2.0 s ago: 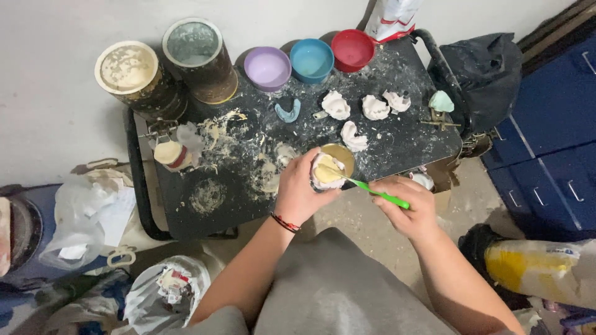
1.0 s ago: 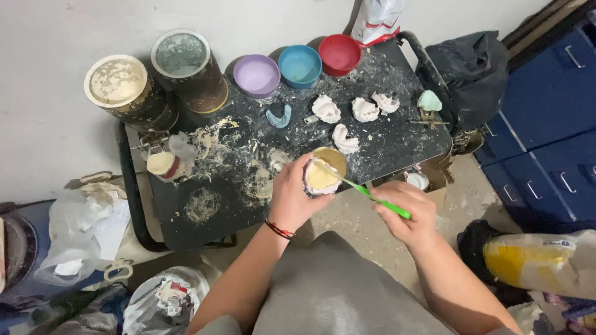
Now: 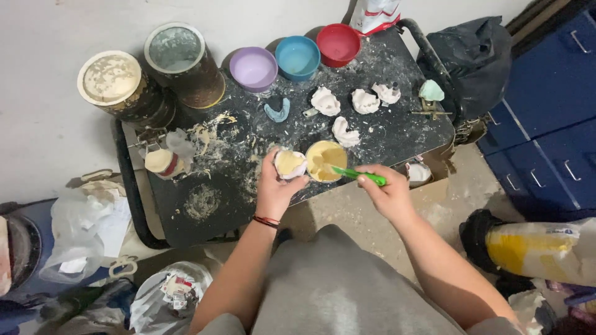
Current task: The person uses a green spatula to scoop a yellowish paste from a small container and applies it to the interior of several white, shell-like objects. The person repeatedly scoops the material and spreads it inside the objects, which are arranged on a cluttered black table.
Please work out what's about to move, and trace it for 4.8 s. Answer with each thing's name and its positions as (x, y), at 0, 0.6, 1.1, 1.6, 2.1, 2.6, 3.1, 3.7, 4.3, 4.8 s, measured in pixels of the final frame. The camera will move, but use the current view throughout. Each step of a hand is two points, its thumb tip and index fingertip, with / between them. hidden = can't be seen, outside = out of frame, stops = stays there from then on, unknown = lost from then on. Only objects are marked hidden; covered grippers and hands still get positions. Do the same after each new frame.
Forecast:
green spatula: (352, 173) (349, 178) (353, 188) (363, 185) (376, 184) (367, 170) (365, 185) (381, 181) (370, 165) (348, 168)
white dental impression with yellow paste: (290, 164) (292, 165) (315, 169) (320, 170) (318, 168) (323, 173) (318, 168) (323, 165) (309, 156) (359, 77)
left hand: (307, 178)/(275, 150) (307, 173)/(286, 156) (328, 186)/(300, 150) (332, 187)/(306, 148) (331, 188)/(304, 147) (332, 189)/(310, 148) (330, 187)/(304, 146) (335, 186)/(308, 143) (318, 178)/(299, 134) (357, 97)/(357, 56)
right hand: (360, 177)/(358, 173) (369, 176)/(360, 176) (354, 199)/(353, 188) (372, 200)/(369, 190) (388, 199)/(384, 189) (374, 175)/(373, 167) (371, 195)/(369, 187) (393, 193)/(389, 186) (381, 166)/(379, 158) (369, 175)/(384, 156)

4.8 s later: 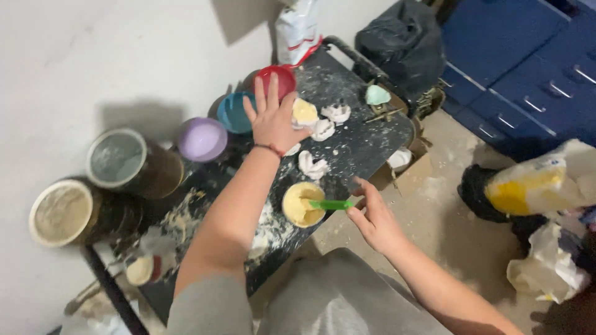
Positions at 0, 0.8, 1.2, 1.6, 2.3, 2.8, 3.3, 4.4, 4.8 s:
green spatula: (328, 204) (326, 207) (326, 207) (326, 207) (326, 207) (326, 207) (326, 207) (336, 201) (341, 190)
white dental impression with yellow paste: (304, 113) (307, 102) stops
white U-shaped dental impression: (336, 113) (336, 113) (345, 112) (380, 158) (337, 209) (317, 216) (288, 231) (276, 225) (279, 227)
left hand: (309, 132)/(294, 95) (324, 92)/(323, 73) (340, 124)/(337, 107) (364, 151)/(370, 149) (353, 230)/(310, 183) (334, 234)/(293, 195) (316, 244)/(269, 202) (287, 229)/(272, 213) (296, 234)/(262, 212)
right hand: (348, 206)/(356, 180) (408, 204)/(414, 186) (406, 199)/(411, 181) (392, 169)/(394, 145) (360, 214)/(350, 185) (344, 223)/(331, 192) (341, 224)/(335, 190) (349, 188)/(342, 191) (360, 182)/(354, 180)

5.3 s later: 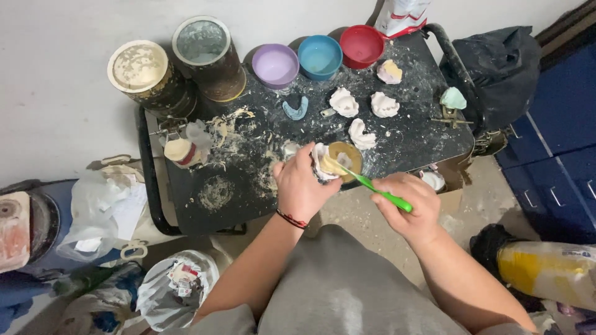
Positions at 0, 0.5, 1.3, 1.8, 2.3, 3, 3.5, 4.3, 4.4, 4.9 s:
green spatula: (369, 183) (376, 180) (395, 174) (395, 175) (377, 175) (384, 158) (356, 170) (350, 163) (356, 158) (357, 153)
white U-shaped dental impression: (324, 163) (328, 164) (331, 168) (333, 168) (336, 169) (342, 171) (278, 164) (287, 170) (293, 172) (326, 170)
left hand: (339, 181)/(312, 145) (342, 182)/(314, 146) (336, 186)/(317, 149) (340, 185)/(316, 150) (348, 187)/(320, 154) (348, 193)/(323, 160) (293, 176)/(259, 155) (300, 186)/(270, 158) (306, 192)/(278, 159) (333, 185)/(312, 153)
right hand: (370, 195)/(371, 186) (380, 186)/(378, 180) (403, 182)/(398, 174) (403, 179)/(407, 173) (383, 170)/(391, 169) (397, 153)/(401, 154) (355, 172)/(359, 166) (346, 163)/(349, 159) (352, 157)/(357, 153) (357, 152)/(361, 150)

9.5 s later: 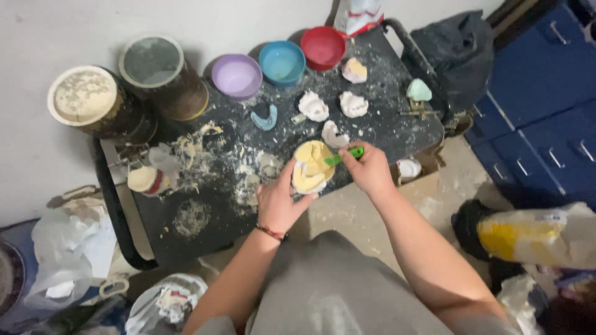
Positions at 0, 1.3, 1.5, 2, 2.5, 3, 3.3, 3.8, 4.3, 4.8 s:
right hand: (342, 154)/(348, 151) (344, 155)/(348, 152) (344, 155)/(349, 152) (343, 155)/(348, 152) (343, 154)/(348, 152) (344, 212)/(335, 182) (352, 209)/(337, 206) (335, 182)/(325, 175) (346, 170)/(367, 152) (342, 147)/(339, 148)

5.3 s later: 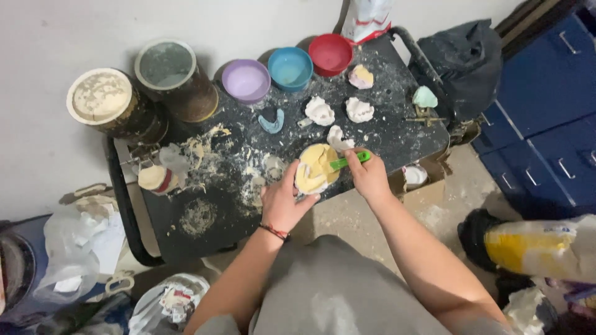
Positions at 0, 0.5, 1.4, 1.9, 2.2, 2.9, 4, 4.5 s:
green spatula: (346, 161) (345, 162) (345, 161) (344, 161) (344, 161) (348, 151) (349, 172) (361, 169)
white U-shaped dental impression: (310, 180) (309, 182) (310, 180) (309, 180) (309, 180) (310, 160) (294, 163) (307, 166)
left hand: (318, 196)/(296, 163) (318, 198)/(296, 164) (318, 197)/(298, 164) (318, 196)/(296, 164) (318, 196)/(296, 163) (311, 185)/(302, 140) (308, 171)/(288, 155) (321, 181)/(289, 148)
right hand: (348, 153)/(346, 155) (347, 154)/(346, 157) (346, 154)/(344, 156) (346, 153)/(344, 155) (346, 154)/(344, 156) (349, 152)/(353, 145) (362, 163)/(356, 165) (381, 169)/(382, 165)

